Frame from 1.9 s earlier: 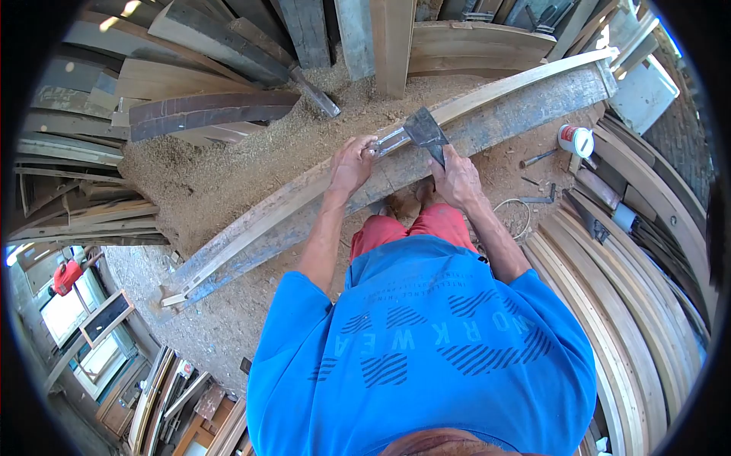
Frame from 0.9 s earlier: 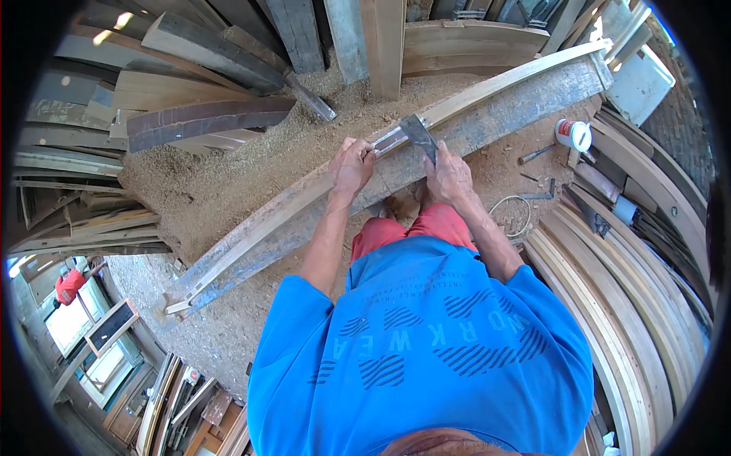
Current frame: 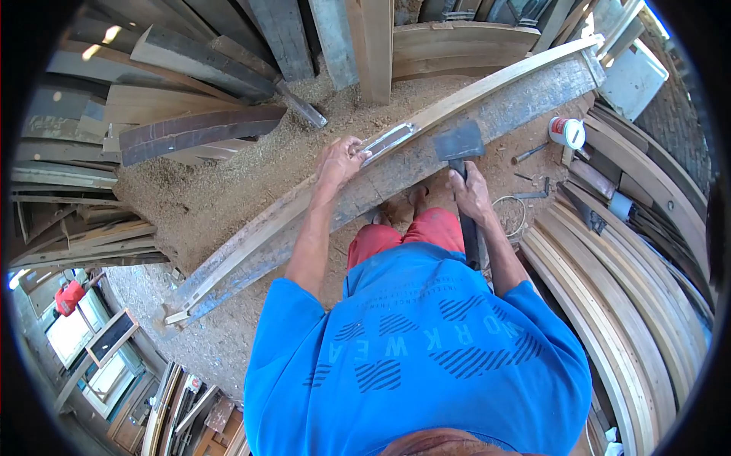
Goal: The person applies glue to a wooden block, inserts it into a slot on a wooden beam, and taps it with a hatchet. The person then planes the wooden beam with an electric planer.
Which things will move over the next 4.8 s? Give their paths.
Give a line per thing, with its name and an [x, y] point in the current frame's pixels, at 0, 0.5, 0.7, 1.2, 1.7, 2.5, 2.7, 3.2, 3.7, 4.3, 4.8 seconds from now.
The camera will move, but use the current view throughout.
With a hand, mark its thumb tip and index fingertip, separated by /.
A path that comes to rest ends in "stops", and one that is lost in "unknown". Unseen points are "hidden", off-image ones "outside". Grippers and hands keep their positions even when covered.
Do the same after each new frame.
dark steel hatchet: [463, 177] [453, 153] [440, 144] [420, 160] stops
long pale wooden beam with glued insert: [371, 150] [379, 142] [379, 145] [355, 147] [356, 148] [374, 171] [372, 173] [372, 175] [374, 175] [369, 167] [360, 157]
left hand: [369, 155]/[358, 145] [407, 132]/[391, 132] [410, 126]/[392, 130] [338, 161]/[318, 150] [338, 166]/[319, 150] [349, 194]/[347, 176] [349, 197]/[347, 177] [351, 198]/[348, 179] [351, 199]/[347, 176] [341, 190]/[341, 170] [340, 182]/[341, 165]
right hand: [453, 171]/[457, 169] [456, 132]/[462, 146] [445, 132]/[453, 128] [406, 113]/[399, 95] [406, 113]/[399, 92] [436, 157]/[423, 131] [426, 164]/[413, 146] [388, 173]/[374, 171] [371, 148]/[375, 145] [396, 76]/[386, 62] [381, 168]/[365, 146]

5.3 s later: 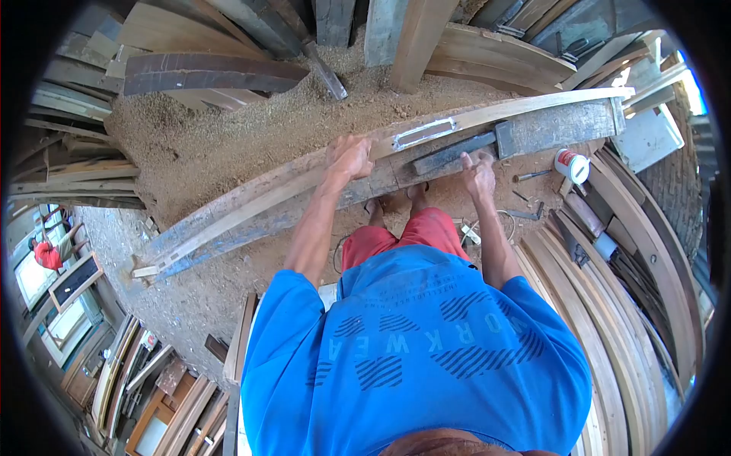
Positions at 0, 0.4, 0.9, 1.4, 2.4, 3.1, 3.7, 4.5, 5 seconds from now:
dark steel hatchet: [463, 149] [457, 159] [478, 199] [407, 178] [441, 195] [463, 197] [470, 268] [489, 251] [512, 245]
long pale wooden beam with glued insert: [388, 146] [356, 161] [361, 160] [363, 157] [360, 155] [360, 155] [379, 145] [456, 106] [447, 84]
left hand: [367, 166]/[370, 147] [340, 185]/[344, 157] [363, 163]/[352, 159] [362, 164]/[359, 154] [335, 145]/[337, 139] [422, 190]/[418, 159] [404, 158]/[425, 142] [492, 131]/[489, 104] [478, 127]/[474, 99]
right hand: [461, 155]/[481, 154] [461, 139]/[485, 148] [468, 208]/[473, 199] [416, 198]/[418, 166] [428, 218]/[439, 205] [452, 205]/[455, 199] [471, 263]/[464, 269] [513, 249]/[508, 254] [530, 243]/[531, 242]

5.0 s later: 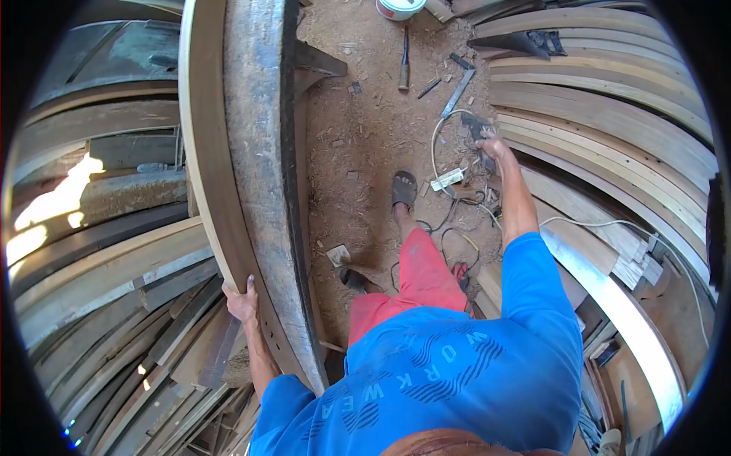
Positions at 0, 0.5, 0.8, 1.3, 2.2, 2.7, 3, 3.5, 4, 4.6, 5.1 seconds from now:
dark steel hatchet: [483, 139] [479, 116] [453, 124] [453, 124] hidden hidden hidden hidden hidden hidden hidden
long pale wooden beam with glued insert: [232, 253] [225, 255] [233, 264] [252, 322] [284, 314] [274, 339] [272, 360] [279, 370] [291, 390] [298, 399] [301, 393]
left hand: [251, 278]/[227, 281] [251, 277]/[229, 280] [252, 277]/[231, 280] [241, 288]/[216, 287] [260, 296]/[253, 293] [282, 348]/[271, 356] [323, 347]/[323, 351] [377, 371]/[378, 369] [363, 380]/[366, 377] [336, 412]/[342, 410] [318, 413]/[333, 415]
right hand: [474, 144]/[478, 134] [482, 124]/[482, 118] [432, 166]/[431, 167] [229, 199]/[219, 184] [246, 207]/[232, 200] [228, 287]/[219, 275] [257, 346]/[247, 339] [296, 370]/[280, 369] [289, 387]/[283, 380] [302, 392]/[293, 389] [303, 393]/[292, 387]

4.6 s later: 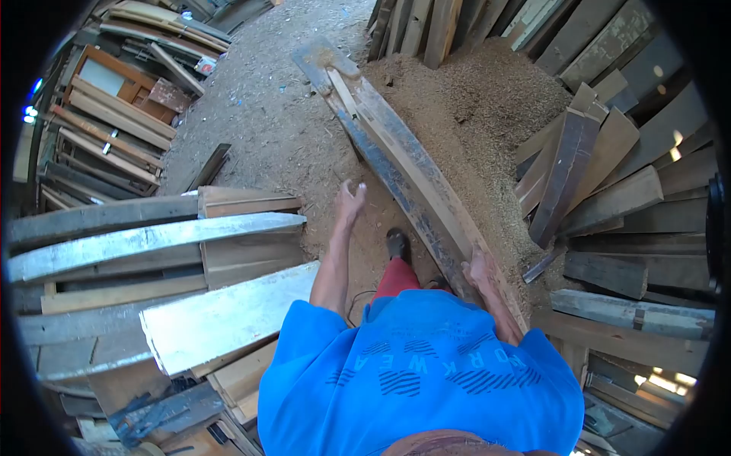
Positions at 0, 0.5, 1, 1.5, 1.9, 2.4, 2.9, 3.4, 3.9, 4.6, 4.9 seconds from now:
long pale wooden beam with glued insert: [463, 234] [445, 198] [439, 200] [420, 166] [435, 176] [458, 217] [455, 222] [466, 237] [454, 213] [454, 213] [473, 251]
flat tapered wooden wedge: [343, 92] [343, 92] [337, 87] [342, 77] [411, 93] [480, 169] [479, 151] [517, 248] [511, 234] [367, 33] hidden
left hand: [362, 186]/[349, 181] [360, 101]/[330, 109] [351, 107]/[337, 107] [349, 106]/[344, 102] [401, 130]/[399, 116] [420, 195]/[437, 176] [425, 197]/[439, 184] [426, 196]/[439, 184] [425, 195]/[437, 184] [426, 199]/[440, 184] [444, 224]/[463, 214]
right hand: [466, 266]/[477, 246] [463, 258]/[477, 244] [458, 252]/[472, 241] [420, 191]/[434, 186] [408, 137]/[415, 139] [473, 193]/[476, 195] [474, 181]/[478, 186] [516, 261]/[515, 259] [507, 246]/[508, 244] [483, 142]/[486, 153] [484, 290]/[473, 298]

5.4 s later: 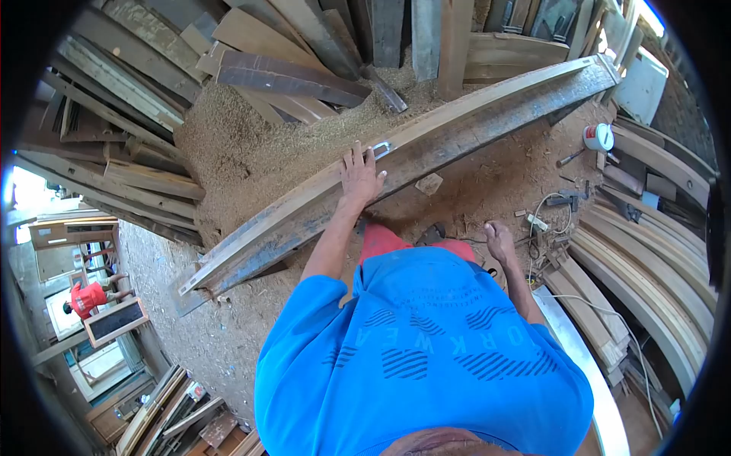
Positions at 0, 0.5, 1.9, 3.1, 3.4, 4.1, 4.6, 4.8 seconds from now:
small thin wood scrap: hidden hidden hidden [452, 207] [414, 172] [365, 167] [367, 166] [393, 145]
left hand: [383, 175]/[369, 147] [408, 171]/[390, 142] [321, 197]/[312, 185] [323, 196]/[318, 180] stops
right hand: [488, 224]/[487, 227] [474, 212]/[475, 210] [447, 263]/[448, 268] [452, 213]/[451, 207] [418, 183]/[418, 170] [366, 182]/[368, 166] [371, 175]/[371, 169] [398, 148]/[397, 143]

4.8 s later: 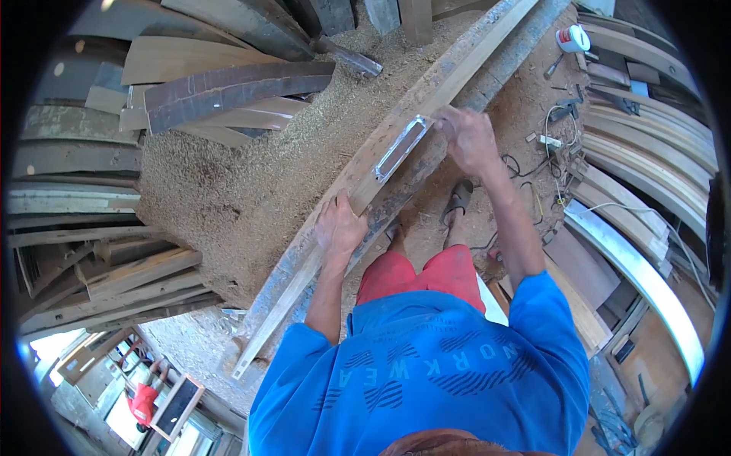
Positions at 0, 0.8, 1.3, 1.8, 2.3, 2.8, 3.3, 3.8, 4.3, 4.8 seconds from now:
long pale wooden beam with glued insert: [393, 157] [383, 170] [380, 171] [391, 163] [386, 165] [384, 167] [427, 119] [457, 78] [493, 49] [516, 23]
small thin wood scrap: [437, 121] [401, 129] [395, 137] [443, 116] [408, 148] [383, 212] [515, 198] [554, 217] [592, 207] [611, 205]
left hand: [365, 211]/[343, 193] [363, 212]/[346, 191] [363, 214]/[343, 189] [364, 212]/[343, 187] [363, 213]/[341, 186] [368, 213]/[339, 182] [415, 123]/[409, 105] [439, 69]/[404, 56] [499, 61]/[475, 39] [514, 28]/[504, 4]
right hand: [446, 122]/[441, 116] [417, 134]/[410, 132] [408, 137]/[398, 135] [453, 121]/[438, 114] [428, 147]/[417, 136] [403, 206]/[393, 199] [521, 204]/[525, 200] [557, 220]/[556, 218] [594, 210]/[592, 209] [615, 214]/[613, 217]

